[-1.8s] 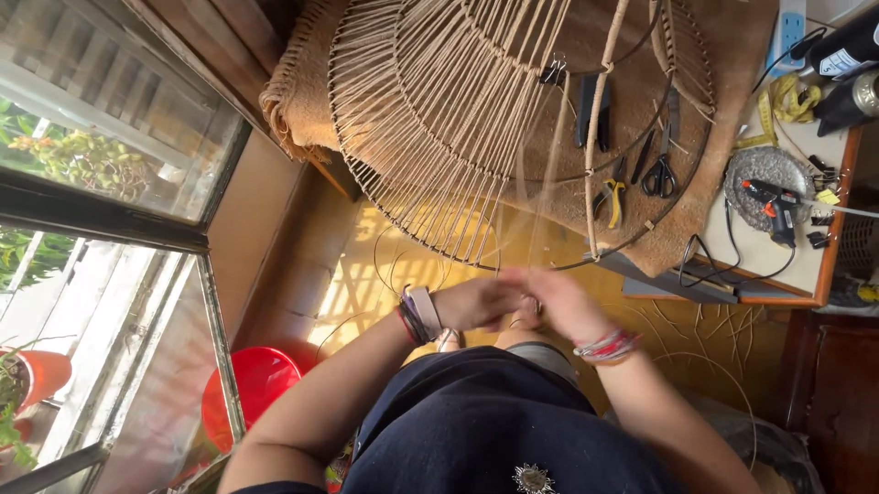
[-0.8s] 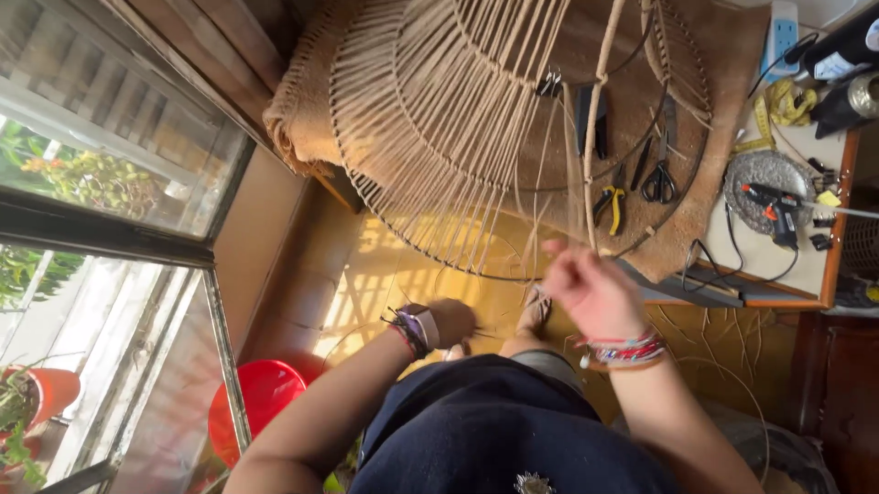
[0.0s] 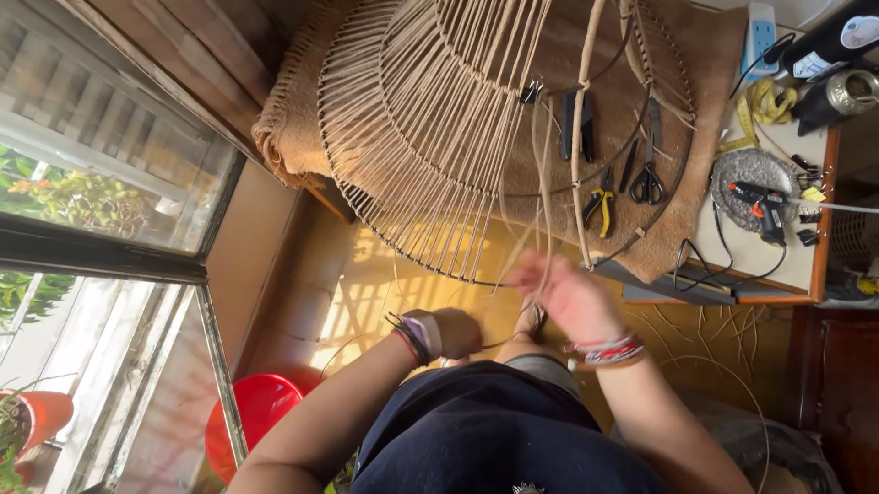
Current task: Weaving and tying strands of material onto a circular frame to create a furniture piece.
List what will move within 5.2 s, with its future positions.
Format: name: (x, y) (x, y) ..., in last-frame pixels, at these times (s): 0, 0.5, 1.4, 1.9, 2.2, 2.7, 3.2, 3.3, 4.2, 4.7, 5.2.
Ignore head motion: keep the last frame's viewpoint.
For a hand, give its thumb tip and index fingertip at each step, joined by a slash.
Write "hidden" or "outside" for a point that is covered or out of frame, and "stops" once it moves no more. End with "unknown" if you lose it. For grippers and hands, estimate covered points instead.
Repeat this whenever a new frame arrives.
long beige weaving cord: (519, 254) (513, 269) (512, 265) (517, 227) (500, 214) (534, 232) (526, 222) (530, 222) (514, 216) (545, 202) (525, 296)
black binder clip: (532, 91) (532, 91) (532, 91) (532, 91) (532, 91) (595, 62) (615, 56) stops
left hand: (487, 336)/(477, 343) (476, 301)/(486, 302) (481, 288)/(497, 264) (505, 250)/(492, 220) (498, 206)/(500, 210) (503, 201)/(496, 199) (499, 199)/(501, 211) (497, 199)/(504, 212) (520, 208)/(526, 212) (480, 220)/(503, 214) (507, 268)/(515, 298)
right hand: (540, 295)/(536, 325) (555, 290)/(553, 324) (516, 292)/(500, 286) (541, 220)/(532, 211) (535, 107)/(538, 78) (587, 65)/(591, 47) (620, 59)/(602, 34) (613, 64)/(602, 46) (505, 180)/(502, 188) (535, 214)/(528, 225) (532, 337)/(543, 353)

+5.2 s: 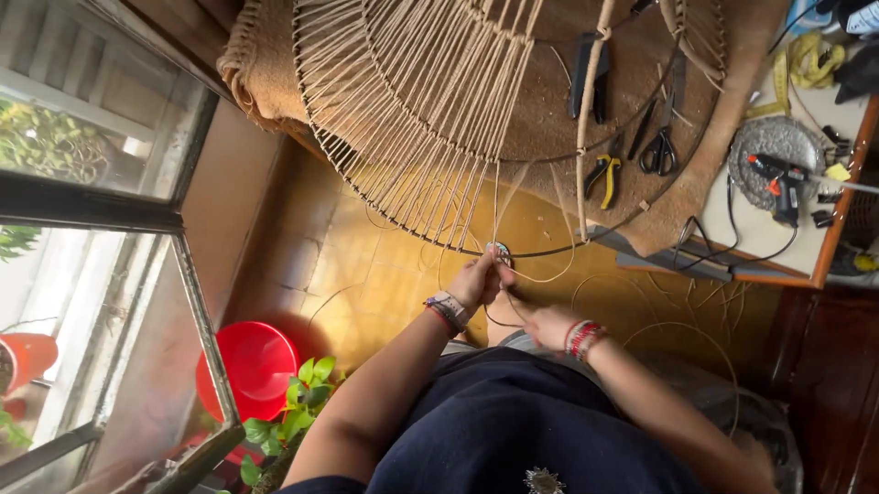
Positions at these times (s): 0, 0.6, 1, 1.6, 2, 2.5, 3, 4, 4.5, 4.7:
long beige weaving cord: (515, 274) (515, 294) (532, 305) (511, 277) (533, 294) (535, 286) (531, 282) (507, 286) (502, 286) (523, 261)
left hand: (498, 243)/(504, 275) (503, 257)/(494, 285) (493, 270)/(486, 276) (498, 264)/(505, 277) (484, 274)/(473, 273) (485, 275)/(474, 275) (483, 271)/(473, 277) (488, 271)/(481, 281) (493, 265)/(497, 283) (504, 271)/(484, 290)
right hand: (519, 317)/(528, 334) (515, 324)/(524, 335) (588, 219)/(572, 230) (538, 287)/(536, 301) (599, 231)/(585, 227) (549, 260)/(537, 264) (584, 246)/(559, 251) (560, 270)/(543, 279) (523, 310)/(521, 317) (524, 257)/(508, 250)

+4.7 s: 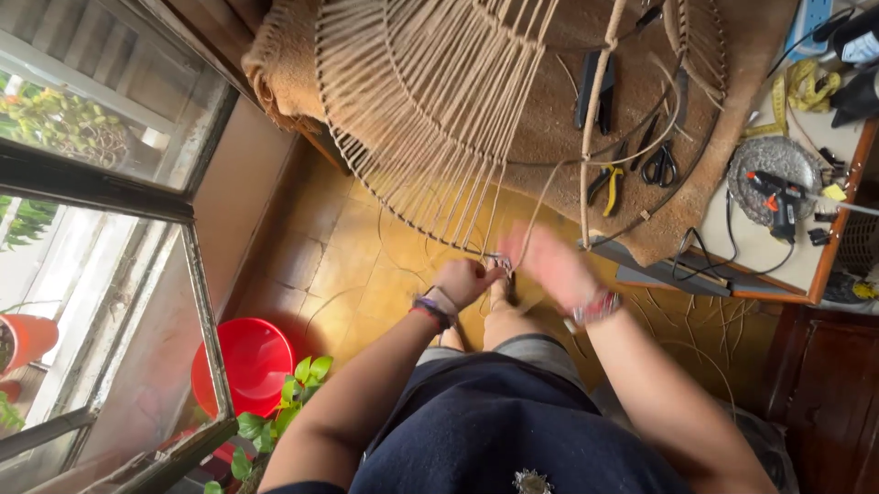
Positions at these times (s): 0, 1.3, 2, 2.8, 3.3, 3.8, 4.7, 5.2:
long beige weaving cord: (522, 254) (487, 227) (500, 272) (478, 267) (489, 281) (504, 296) (517, 257) (465, 303)
left hand: (503, 265)/(482, 284) (475, 256)/(481, 261) (461, 266)/(474, 258) (467, 285)/(448, 304) (473, 289)/(458, 305) (469, 294)/(455, 293) (471, 297)/(457, 296) (469, 295)/(458, 303)
right hand: (522, 248)/(507, 242) (515, 228)/(506, 227) (483, 288)/(480, 291) (494, 277)/(472, 263) (496, 282)/(480, 267) (501, 301)/(488, 288) (517, 296)/(502, 278) (488, 331)/(484, 326)

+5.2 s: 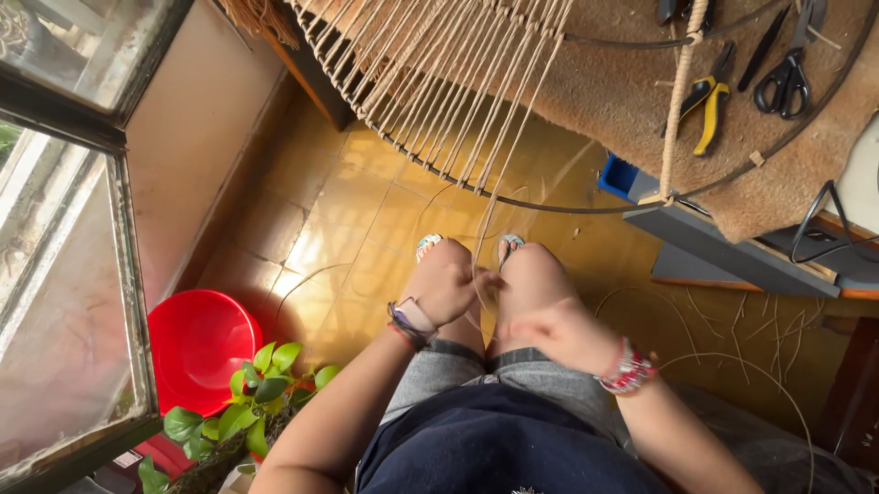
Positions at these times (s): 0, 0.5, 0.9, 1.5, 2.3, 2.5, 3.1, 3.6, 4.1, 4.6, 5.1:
long beige weaving cord: (483, 281) (491, 267) (501, 296) (491, 279) (500, 305) (485, 276) (484, 250) (512, 173) (590, 12) (613, 56) (585, 237)
left hand: (490, 271)/(474, 282) (509, 276)/(483, 311) (497, 272)/(471, 298) (501, 274)/(474, 296) (498, 267)/(483, 300) (488, 259)/(483, 260) (492, 194)/(491, 214) (515, 136)/(511, 140) (582, 52)/(578, 34) (593, 20)/(566, 39) (517, 245)/(520, 264)
right hand: (517, 324)/(511, 316) (522, 320)/(518, 328) (535, 318)/(530, 325) (539, 290)/(517, 274) (525, 312)/(525, 316) (530, 288)/(515, 290) (509, 279)/(508, 279) (524, 172)/(518, 173) outside (601, 87)/(596, 88) (639, 157)/(597, 152)

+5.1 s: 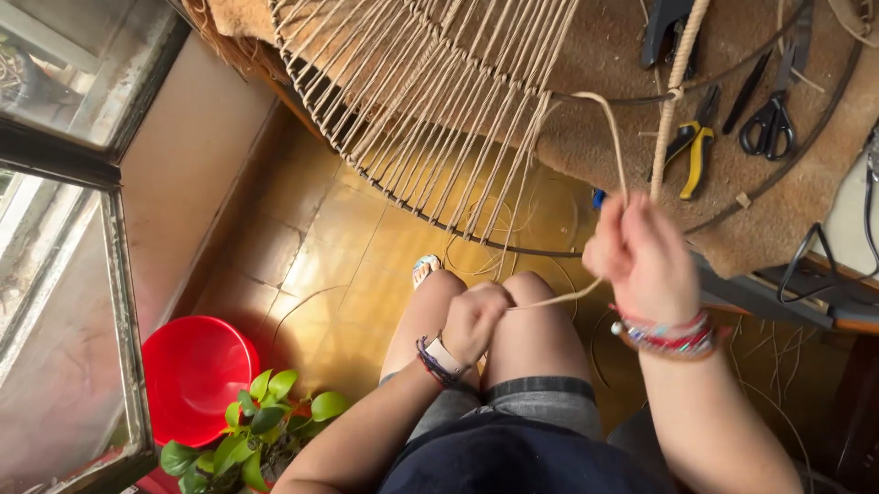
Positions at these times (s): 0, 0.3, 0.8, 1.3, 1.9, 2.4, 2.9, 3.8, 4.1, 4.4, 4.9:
long beige weaving cord: (570, 295) (507, 283) (530, 236) (571, 208) (517, 289) (555, 277) (571, 329) (531, 280) (600, 280) (601, 322) (511, 248)
left hand: (504, 298)/(508, 315) (509, 283)/(521, 294) (509, 306)/(508, 282) (514, 301)/(500, 289) (529, 287)/(526, 298) (529, 296)/(513, 310) (524, 320)/(502, 291) (522, 304)/(519, 290) (522, 312)/(508, 274) (525, 304)/(514, 294) (504, 269)/(506, 276)
right hand: (620, 222)/(579, 215) (520, 356)/(524, 354) (543, 171)/(548, 194) (550, 293)/(537, 311) (555, 349)/(561, 362) (550, 352)/(551, 355) (577, 302)/(551, 300) (560, 339)/(562, 337) (613, 300)/(570, 271) (568, 312)/(542, 292) (573, 305)/(563, 281)

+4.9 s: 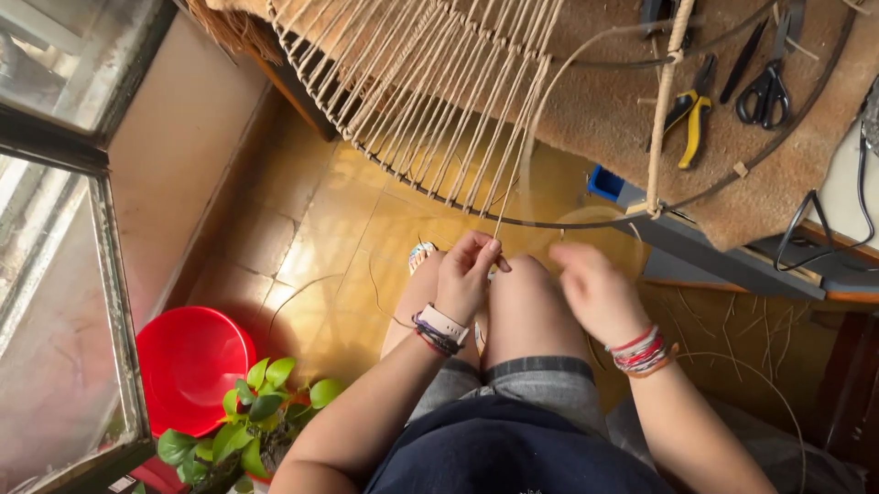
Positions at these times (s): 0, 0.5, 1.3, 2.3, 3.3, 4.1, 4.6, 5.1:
long beige weaving cord: (503, 220) (502, 222) (507, 218) (495, 256) (509, 293) (501, 283) (507, 299) (508, 325)
left hand: (496, 240)/(499, 247) (495, 232)/(505, 246) (493, 219)/(497, 229) (496, 257)/(508, 282) (517, 292)/(500, 328) (499, 292)/(488, 293) (513, 287)/(501, 314) (507, 296)/(490, 322)
right hand: (565, 275)/(555, 252) (552, 232)/(545, 247) (523, 200)/(522, 212) (546, 354)/(542, 357) (533, 348)/(531, 351) (550, 334)/(542, 336) (540, 343)/(535, 343) (547, 322)/(540, 316)

